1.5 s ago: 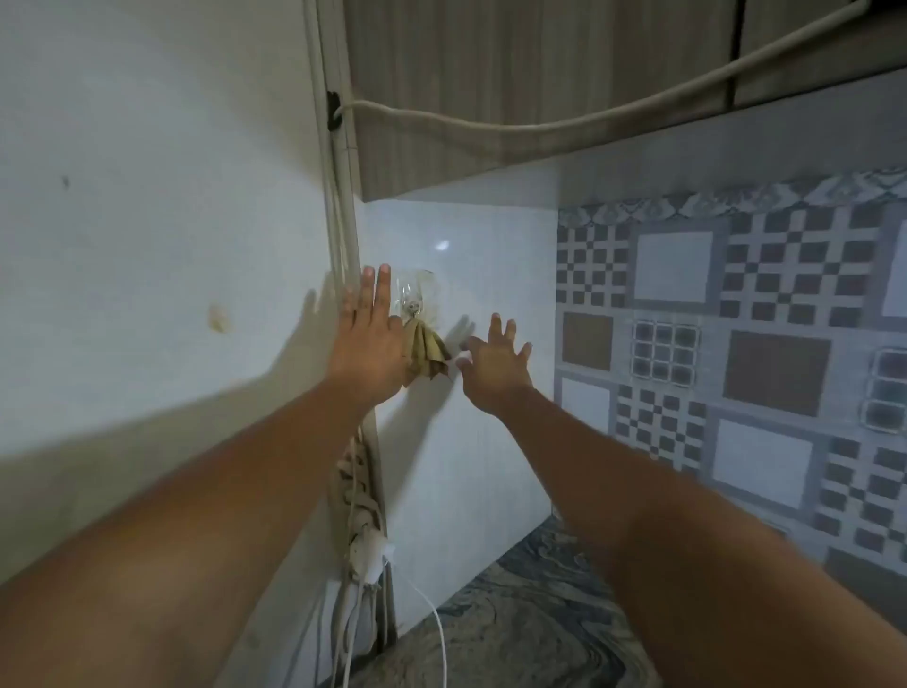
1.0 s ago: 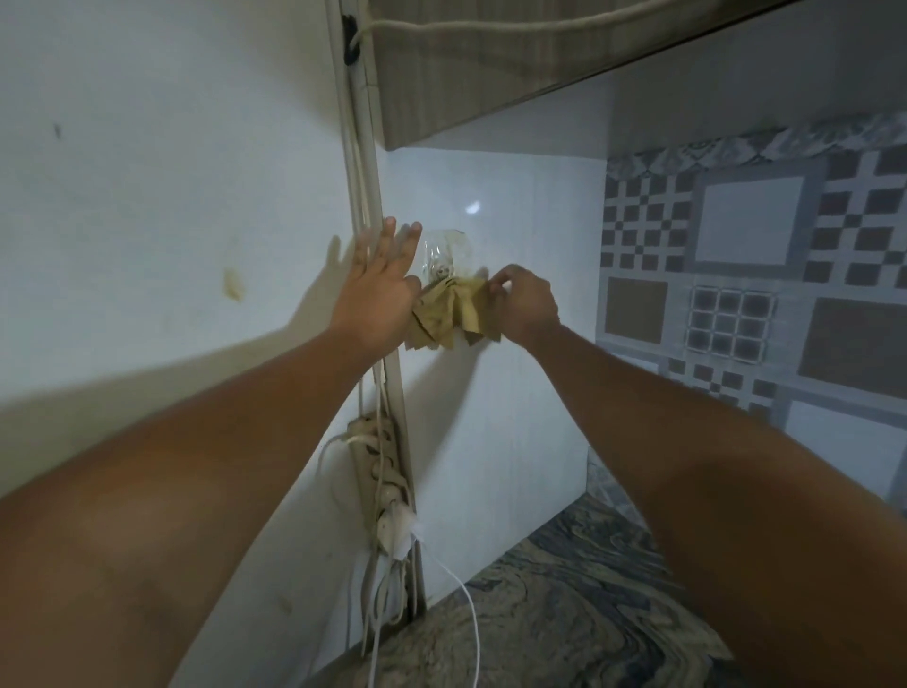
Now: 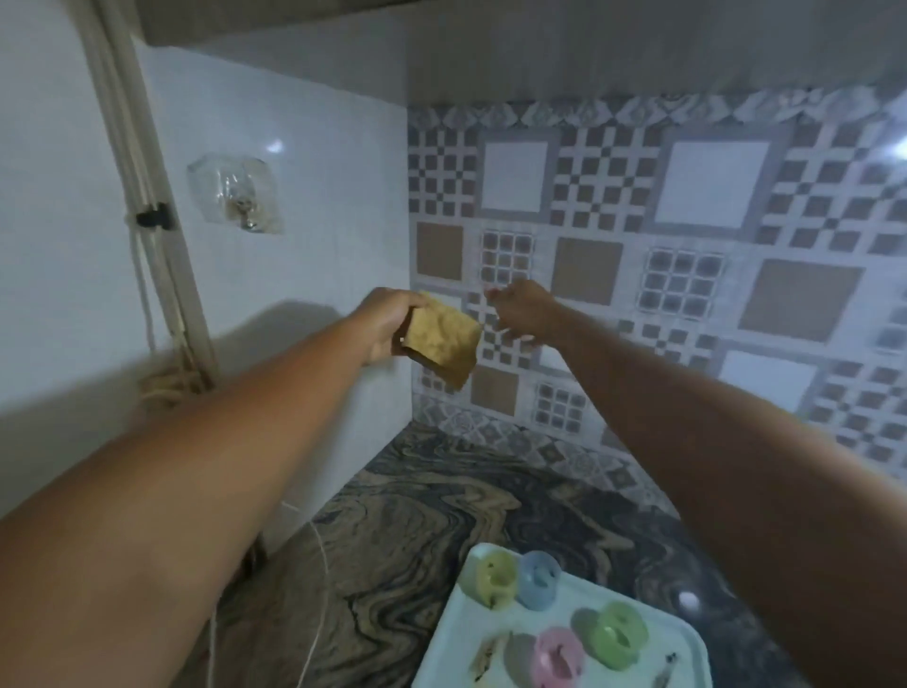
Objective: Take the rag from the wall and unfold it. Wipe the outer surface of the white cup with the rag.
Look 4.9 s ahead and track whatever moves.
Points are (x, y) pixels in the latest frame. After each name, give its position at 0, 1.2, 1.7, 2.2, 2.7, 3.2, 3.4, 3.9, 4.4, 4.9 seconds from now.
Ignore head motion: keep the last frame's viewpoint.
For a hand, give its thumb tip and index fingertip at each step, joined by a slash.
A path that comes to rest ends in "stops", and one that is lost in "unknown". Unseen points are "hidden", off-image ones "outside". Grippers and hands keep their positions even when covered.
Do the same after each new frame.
yellow rag: (441, 340) (595, 484) (560, 527) (565, 536) (572, 565) (564, 532) (573, 528) (594, 501) (613, 503) (624, 495)
translucent yellowish-white cup: (495, 579) (495, 579) (495, 579) (496, 588) (496, 569) (520, 530) (540, 518) (558, 490) (578, 489) (589, 488)
left hand: (425, 305)/(432, 314) (568, 459)/(565, 443) (554, 492)/(554, 486) (507, 580)/(509, 566) (484, 567)/(497, 556) (508, 509)/(515, 510) (538, 489)/(545, 489) (547, 463)/(558, 456) (563, 462)/(572, 459) (581, 450)/(588, 447)
right hand: (484, 290)/(494, 313) (632, 471)/(634, 447) (584, 536)/(581, 526) (576, 545)/(578, 547) (585, 553)/(577, 564) (574, 531)/(554, 521) (582, 523)/(561, 509) (568, 534)/(570, 491) (566, 525)/(592, 499) (571, 516)/(613, 487)

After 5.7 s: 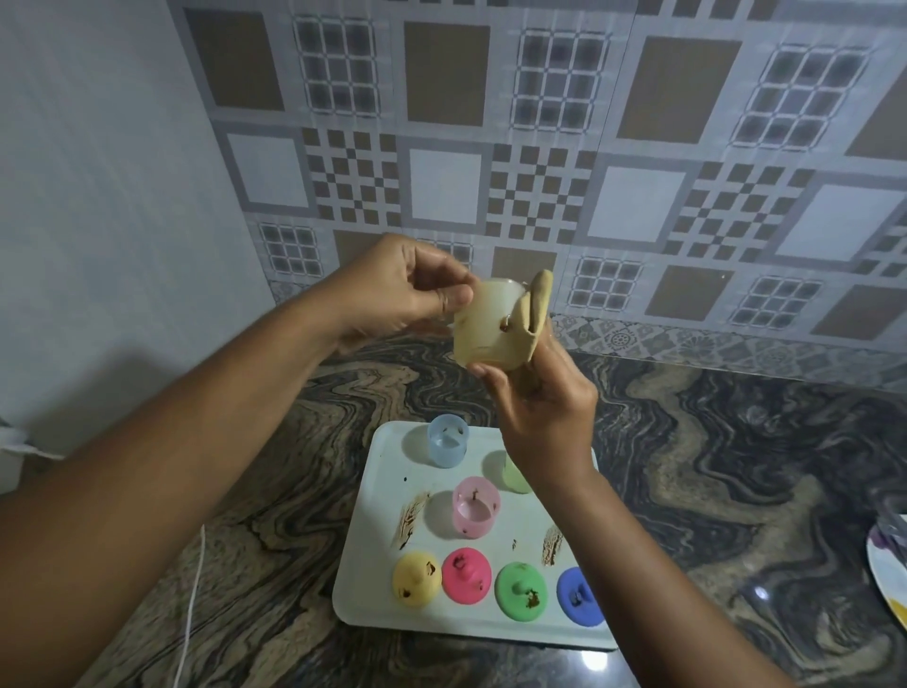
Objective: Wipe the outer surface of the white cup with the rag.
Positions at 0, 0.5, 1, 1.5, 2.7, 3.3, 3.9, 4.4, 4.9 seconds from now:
yellow rag: (531, 326) (533, 332) (548, 345) (572, 347) (558, 306) (546, 295) (551, 292) (550, 295) (565, 290)
translucent yellowish-white cup: (489, 323) (492, 331) (512, 348) (531, 340) (525, 312) (511, 309) (512, 302) (511, 300) (521, 292)
left hand: (465, 302)/(479, 287) (483, 302)/(494, 292) (513, 315)/(521, 308) (517, 313)/(524, 302) (502, 281)/(510, 283) (497, 283)/(505, 276) (492, 273)/(500, 266) (504, 269)/(504, 269) (496, 259)/(509, 252)
right hand: (477, 358)/(514, 323) (471, 368)/(514, 330) (496, 383)/(555, 331) (506, 376)/(543, 347) (562, 340)/(575, 301) (535, 331)/(553, 289) (564, 313)/(568, 275) (548, 317)/(564, 267) (496, 345)/(568, 268)

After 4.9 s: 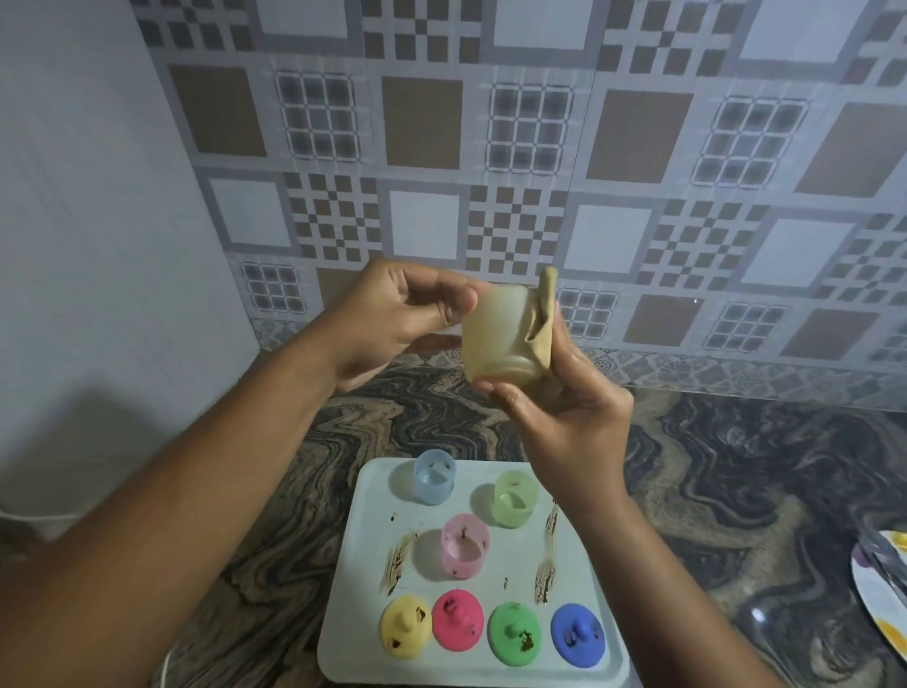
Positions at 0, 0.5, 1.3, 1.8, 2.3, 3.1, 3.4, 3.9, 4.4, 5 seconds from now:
yellow rag: (543, 329) (564, 325) (572, 298) (574, 287) (579, 291) (568, 277) (554, 278) (557, 270) (543, 287) (577, 340)
translucent yellowish-white cup: (500, 335) (521, 320) (525, 298) (524, 290) (527, 299) (519, 291) (513, 284) (513, 292) (507, 298) (531, 333)
left hand: (475, 304)/(487, 296) (485, 298)/(501, 279) (506, 259)/(517, 256) (498, 260)/(508, 254) (514, 262)/(522, 259) (505, 255)/(509, 255) (505, 253)/(511, 248) (498, 264)/(510, 252) (510, 264)/(511, 255) (511, 301)/(517, 292)
right hand: (478, 385)/(545, 308) (507, 356)/(564, 300) (506, 343)/(588, 280) (507, 335)/(583, 267) (498, 346)/(569, 278) (555, 323)/(578, 281) (528, 329)/(567, 278) (554, 312)/(571, 265) (483, 346)/(559, 264) (503, 380)/(566, 316)

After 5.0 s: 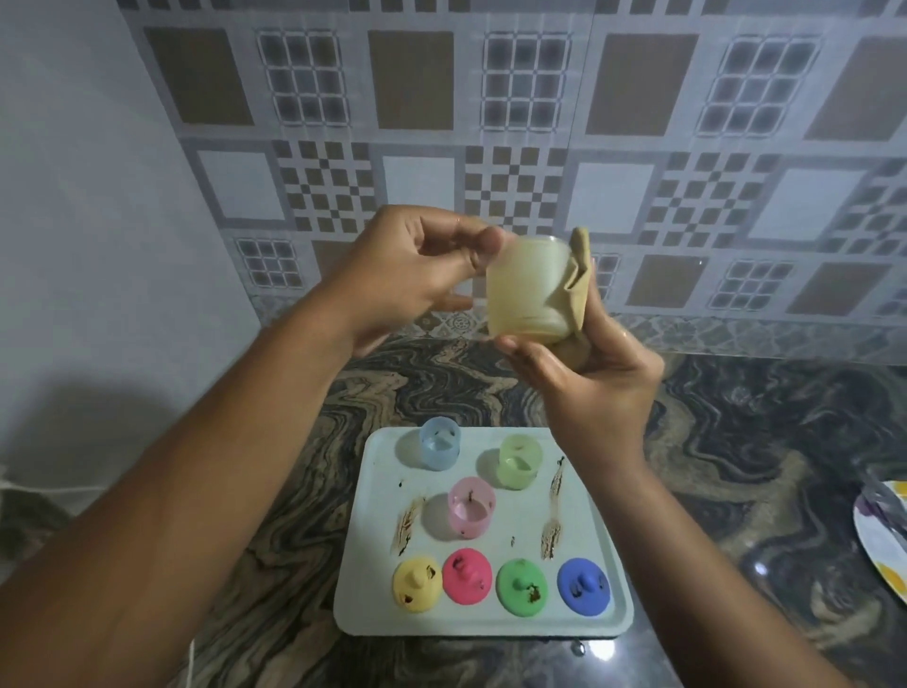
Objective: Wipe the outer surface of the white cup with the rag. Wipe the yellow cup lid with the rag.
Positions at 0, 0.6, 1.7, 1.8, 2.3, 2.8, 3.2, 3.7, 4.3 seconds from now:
yellow rag: (577, 294) (565, 389) (532, 434) (544, 424) (531, 407) (531, 436) (501, 347) (451, 350) (441, 366)
translucent yellowish-white cup: (529, 288) (525, 388) (501, 436) (509, 424) (498, 422) (494, 395) (440, 369) (412, 376) (404, 392)
left hand: (507, 253)/(513, 245) (503, 363)/(507, 357) (502, 406)/(502, 399) (500, 397)/(506, 389) (484, 396)/(495, 393) (454, 401)/(467, 395) (431, 365)/(437, 358) (411, 381)/(408, 386) (401, 400)/(399, 391)
right hand: (502, 337)/(565, 271) (503, 427)/(560, 365) (491, 470)/(542, 413) (497, 465)/(559, 403) (532, 439)/(535, 409) (550, 408)/(548, 383) (493, 378)/(497, 351) (443, 368)/(442, 363) (444, 377)/(444, 373)

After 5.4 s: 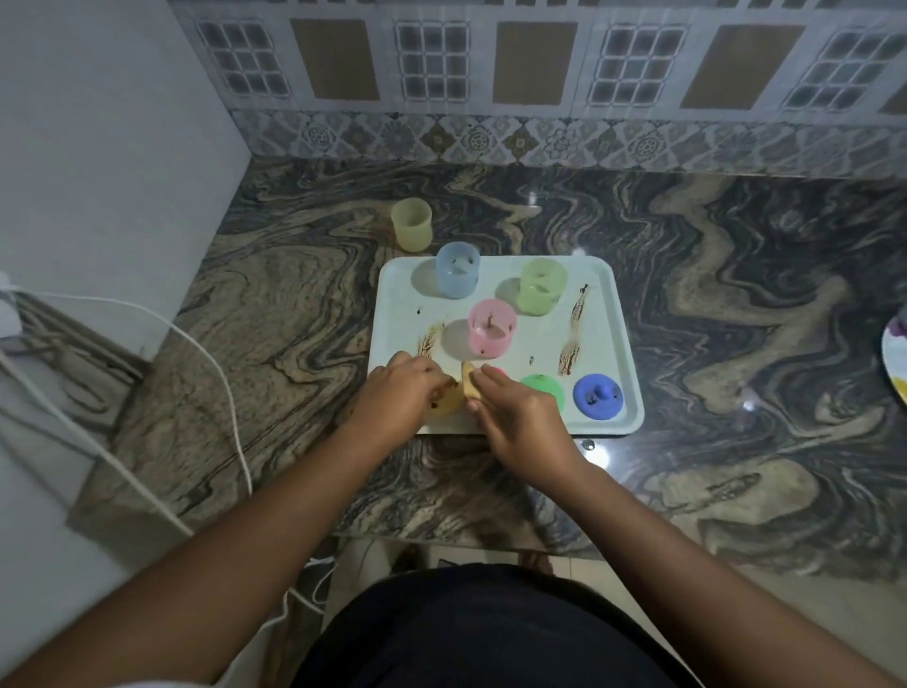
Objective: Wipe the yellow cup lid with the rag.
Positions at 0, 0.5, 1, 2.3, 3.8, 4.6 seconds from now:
yellow rag: (469, 380) (472, 353) (489, 308) (492, 239) (486, 226) (481, 228)
yellow cup lid: (446, 397) (452, 357) (465, 295) (471, 267) (467, 257) (461, 254)
left hand: (429, 392)/(451, 380) (442, 351)/(457, 339) (446, 304)/(449, 274) (457, 272)/(454, 237) (453, 265)/(458, 231) (450, 258)/(460, 229)
right hand: (474, 406)/(470, 376) (477, 375)/(475, 343) (503, 303)/(485, 279) (501, 265)/(491, 233) (499, 252)/(489, 223) (495, 256)/(483, 228)

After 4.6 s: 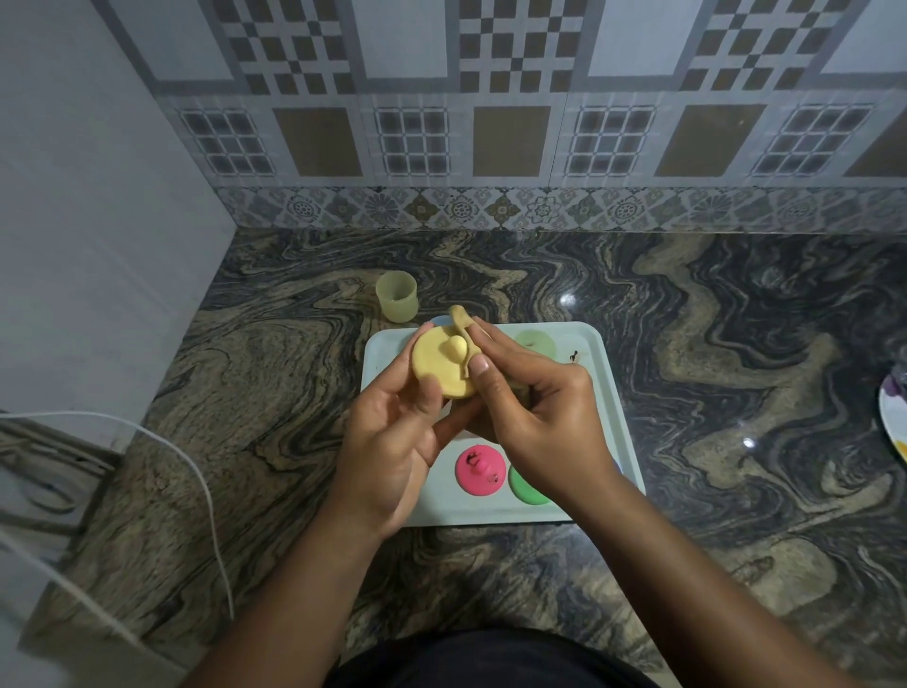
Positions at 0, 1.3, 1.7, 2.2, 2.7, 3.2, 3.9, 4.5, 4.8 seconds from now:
left hand: (432, 368)/(442, 330) (409, 351)/(441, 331) (419, 356)/(445, 327) (437, 376)/(441, 326) (436, 378)/(443, 333) (442, 366)/(430, 318) (422, 351)/(460, 350) (416, 344)/(454, 327) (404, 344)/(454, 346)
right hand: (479, 362)/(466, 329) (480, 362)/(467, 331) (478, 362)/(474, 323) (482, 365)/(475, 320) (478, 370)/(473, 325) (481, 367)/(475, 327) (480, 352)/(474, 315) (484, 350)/(478, 312) (479, 351)/(466, 318)

